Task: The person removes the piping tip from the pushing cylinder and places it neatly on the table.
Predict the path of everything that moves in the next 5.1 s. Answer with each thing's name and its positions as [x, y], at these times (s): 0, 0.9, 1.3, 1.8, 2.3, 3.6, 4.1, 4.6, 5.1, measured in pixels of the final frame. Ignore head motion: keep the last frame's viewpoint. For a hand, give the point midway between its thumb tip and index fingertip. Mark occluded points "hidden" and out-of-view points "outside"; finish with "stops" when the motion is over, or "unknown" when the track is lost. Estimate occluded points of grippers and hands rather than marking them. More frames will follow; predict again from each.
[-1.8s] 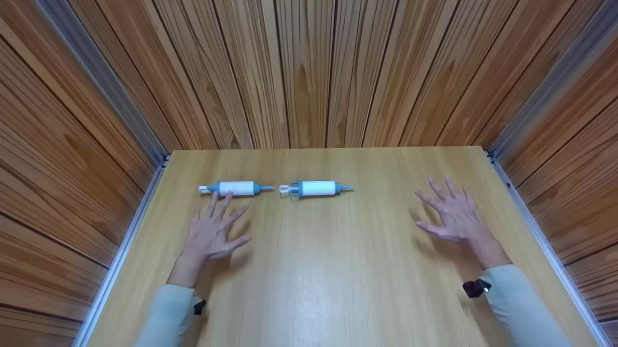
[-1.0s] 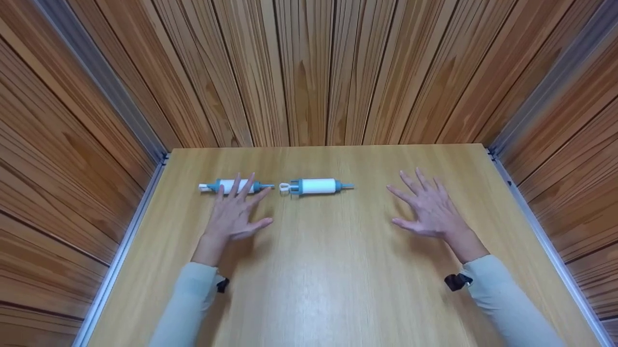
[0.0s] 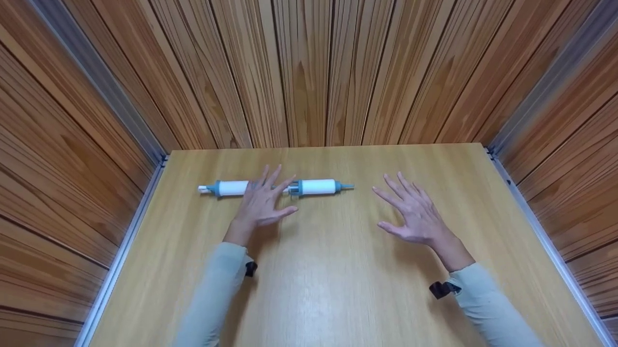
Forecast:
white piping cylinder with plunger: [312, 187] [312, 187] [312, 187] [311, 190] [314, 191] [307, 193] [305, 199] [306, 210] [311, 214]
blue piping tip: [343, 187] [343, 187] [343, 187] [341, 184] [340, 182] [336, 184] [336, 193] [342, 207] [348, 211]
left hand: [301, 192] [312, 194] [315, 193] [315, 195] [311, 195] [302, 198] [299, 206] [300, 217] [304, 221]
right hand: [380, 207] [384, 196] [382, 195] [386, 193] [387, 193] [381, 193] [375, 201] [368, 211] [360, 215]

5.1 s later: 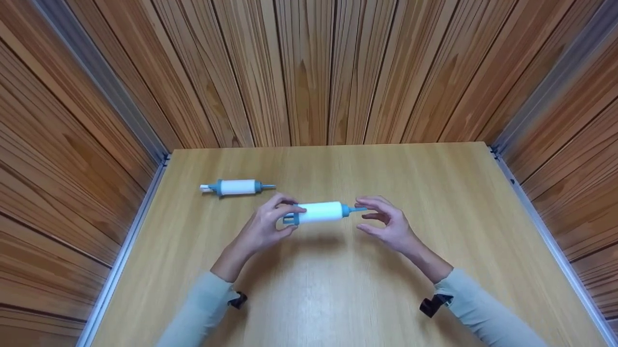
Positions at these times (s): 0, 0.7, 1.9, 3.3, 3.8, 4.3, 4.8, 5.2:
white piping cylinder with plunger: [313, 213] [321, 217] [318, 225] stops
blue piping tip: [350, 210] [361, 217] [359, 222] stops
left hand: [306, 220] [314, 225] [322, 229] stops

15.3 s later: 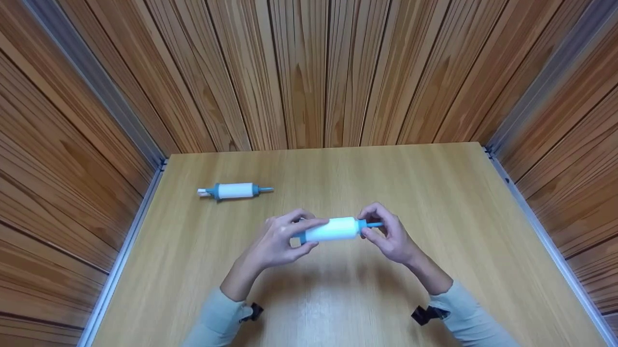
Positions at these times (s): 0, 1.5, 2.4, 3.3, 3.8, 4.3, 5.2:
white piping cylinder with plunger: [323, 230] [316, 227] [311, 217] [305, 205] [295, 203] [290, 208] [289, 211]
left hand: [327, 234] [320, 231] [315, 220] [310, 207] [298, 206] [292, 209] [292, 213]

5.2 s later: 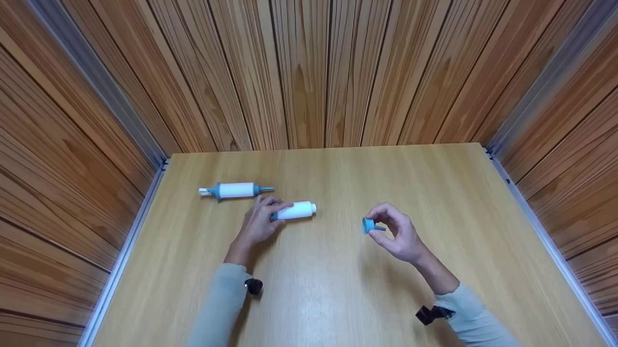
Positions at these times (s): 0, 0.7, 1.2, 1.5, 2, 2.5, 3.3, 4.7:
blue piping tip: [371, 226] [370, 226] [370, 226] [368, 223] [363, 216] [359, 219] [352, 218] [340, 218]
left hand: [293, 212] [293, 213] [294, 213] [296, 213] [300, 213] [306, 211] [327, 214] [338, 219]
right hand: [373, 226] [372, 226] [372, 226] [370, 223] [364, 217] [360, 220] [353, 220] [341, 219]

